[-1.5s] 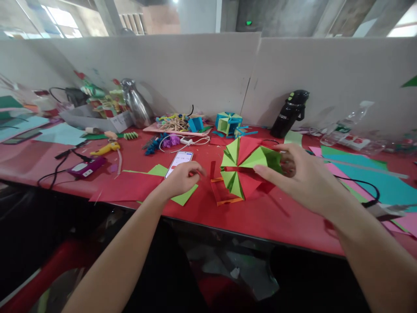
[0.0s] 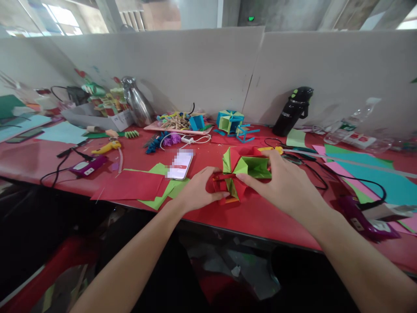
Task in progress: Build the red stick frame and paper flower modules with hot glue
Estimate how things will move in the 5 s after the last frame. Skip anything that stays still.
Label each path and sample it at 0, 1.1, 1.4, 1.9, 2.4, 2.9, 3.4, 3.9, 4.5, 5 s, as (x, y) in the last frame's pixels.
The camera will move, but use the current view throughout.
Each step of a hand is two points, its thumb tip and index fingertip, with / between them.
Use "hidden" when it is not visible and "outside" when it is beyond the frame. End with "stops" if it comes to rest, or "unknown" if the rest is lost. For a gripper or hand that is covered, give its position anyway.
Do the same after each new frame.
red and green paper flower wheel: (245, 170) (244, 171) (243, 172) (243, 172) (244, 172) (243, 172) (243, 172) (244, 172) (237, 168) (235, 168)
red and orange stick frame: (225, 191) (227, 193) (227, 193) (226, 194) (227, 195) (227, 194) (227, 194) (229, 195) (234, 191) (233, 192)
left hand: (229, 193)/(223, 173) (227, 186)/(224, 175) (227, 184)/(224, 175) (226, 183)/(223, 176) (228, 184)/(222, 178) (226, 182)/(222, 178) (227, 181)/(222, 179) (226, 178)/(221, 178) (218, 172)/(213, 170) (216, 172)/(211, 169)
right hand: (241, 175)/(259, 158) (239, 174)/(258, 159) (238, 174)/(257, 159) (238, 175)/(257, 159) (237, 175)/(256, 159) (237, 176)/(257, 159) (237, 176)/(257, 157) (244, 169)/(255, 154) (274, 186)/(270, 170) (258, 184)/(264, 165)

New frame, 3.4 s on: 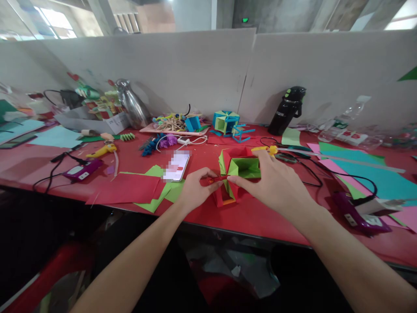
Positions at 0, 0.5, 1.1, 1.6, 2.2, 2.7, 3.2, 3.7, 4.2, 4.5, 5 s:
red and green paper flower wheel: (238, 172) (239, 172) (233, 168) (231, 169) (231, 170) (231, 171) (229, 171) stops
left hand: (223, 181)/(218, 180) (222, 179)/(217, 179) (213, 173)/(209, 171) (211, 173)/(207, 170) stops
right hand: (232, 176)/(251, 157) (238, 169)/(249, 154) (269, 185)/(265, 169) (253, 184)/(260, 165) (260, 182)/(257, 176) (259, 179)/(257, 180) (258, 181)/(258, 175) (259, 188)/(254, 172) (250, 186)/(256, 178) (250, 183)/(257, 176) (250, 182)/(256, 174)

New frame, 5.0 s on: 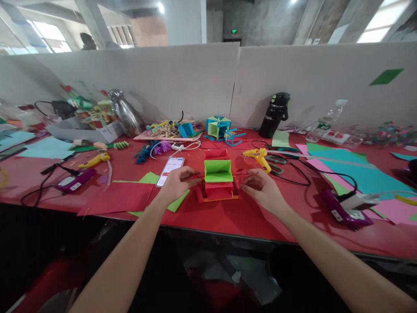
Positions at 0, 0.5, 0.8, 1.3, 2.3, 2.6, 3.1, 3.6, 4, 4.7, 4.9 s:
red and green paper flower wheel: (218, 175) (218, 174) (216, 174) (217, 175) (217, 176) (218, 176) (217, 175) (217, 174) (216, 174) (207, 166) (207, 166)
left hand: (203, 180)/(199, 175) (202, 179)/(198, 175) (201, 179)/(197, 176) (202, 179)/(197, 176) (203, 180)/(197, 177) (203, 180)/(198, 176) (203, 180)/(198, 176) (203, 180)/(198, 175) (199, 178)/(198, 173) (236, 184)/(240, 182) (237, 181)/(241, 179)
right hand: (241, 185)/(247, 176) (243, 184)/(247, 179) (243, 186)/(249, 181) (242, 187)/(242, 170) (239, 183)/(239, 173) (244, 181)/(241, 172) (245, 179)/(246, 184) (246, 178)/(246, 181) (245, 181)/(246, 181) (242, 179)/(242, 189) (241, 179)/(242, 189)

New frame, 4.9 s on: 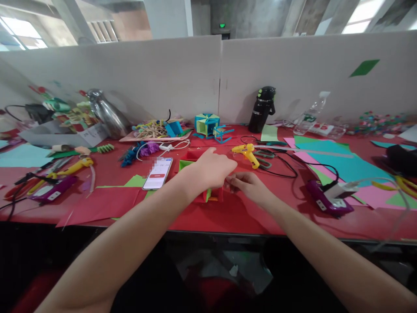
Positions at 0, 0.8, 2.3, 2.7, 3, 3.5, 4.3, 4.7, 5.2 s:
red and orange stick frame: (212, 197) (211, 197) (214, 197) (213, 196) (213, 195) (212, 191) (203, 185) stops
left hand: (222, 179)/(227, 177) (222, 175)/(228, 173) (226, 177)/(231, 169) (225, 175)/(231, 167) (224, 175)/(231, 166) (169, 141)/(169, 141) (189, 185)/(188, 189) (204, 191)/(207, 196) (210, 192)/(215, 199)
right hand: (226, 177)/(228, 187) (224, 177)/(227, 188) (224, 177)/(230, 188) (227, 184)/(225, 179) (220, 188)/(220, 178) (224, 184)/(224, 174) (219, 191)/(213, 187) (211, 197)/(204, 197) (216, 193)/(215, 199)

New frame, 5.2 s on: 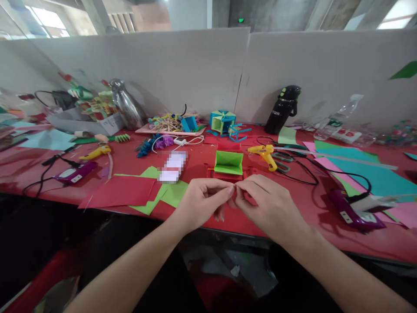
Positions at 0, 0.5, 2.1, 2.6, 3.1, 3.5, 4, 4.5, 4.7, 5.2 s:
red and green paper flower wheel: (229, 163) (229, 163) (231, 168) (234, 169) (236, 170) stops
red and orange stick frame: (229, 180) (229, 180) (229, 187) (219, 191) (222, 199) stops
yellow hot glue gun: (264, 153) (264, 153) (264, 153) (304, 195) (248, 212) (245, 213) (244, 214) (243, 213) stops
left hand: (235, 189)/(239, 197) (198, 159)/(213, 163) (199, 177)/(207, 167) (202, 177)/(207, 175) (207, 187)/(209, 186) (211, 191)/(213, 189) stops
right hand: (239, 191)/(237, 197) (265, 173)/(265, 178) (262, 162)/(267, 159) (267, 207)/(264, 194) (251, 216)/(255, 218) (253, 216)/(258, 217) (250, 217)/(256, 217) (249, 215)/(257, 217) stops

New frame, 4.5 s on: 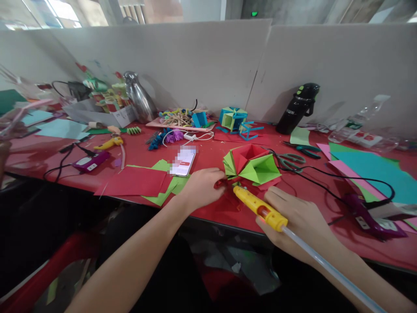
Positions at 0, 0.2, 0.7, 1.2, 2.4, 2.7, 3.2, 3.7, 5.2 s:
red and green paper flower wheel: (251, 167) (251, 167) (251, 167) (252, 165) (249, 163) (239, 156) (240, 162) stops
red and orange stick frame: (237, 197) (237, 197) (236, 196) (236, 195) (243, 186) (239, 178) stops
yellow hot glue gun: (261, 209) (261, 209) (261, 206) (258, 203) (277, 148) (274, 147) (269, 143) (265, 139) (284, 148)
left hand: (222, 185)/(225, 184) (221, 185)/(224, 184) (221, 185)/(223, 184) (223, 182)/(225, 181) (235, 192)/(223, 194) (219, 176)/(212, 181) (222, 179)/(215, 185) (223, 180)/(215, 184) (217, 170)/(217, 172)
right hand: (264, 212)/(272, 214) (263, 211)/(272, 214) (263, 210)/(272, 213) (263, 211)/(270, 209) (271, 153)/(270, 157) (269, 151)/(269, 155) unknown

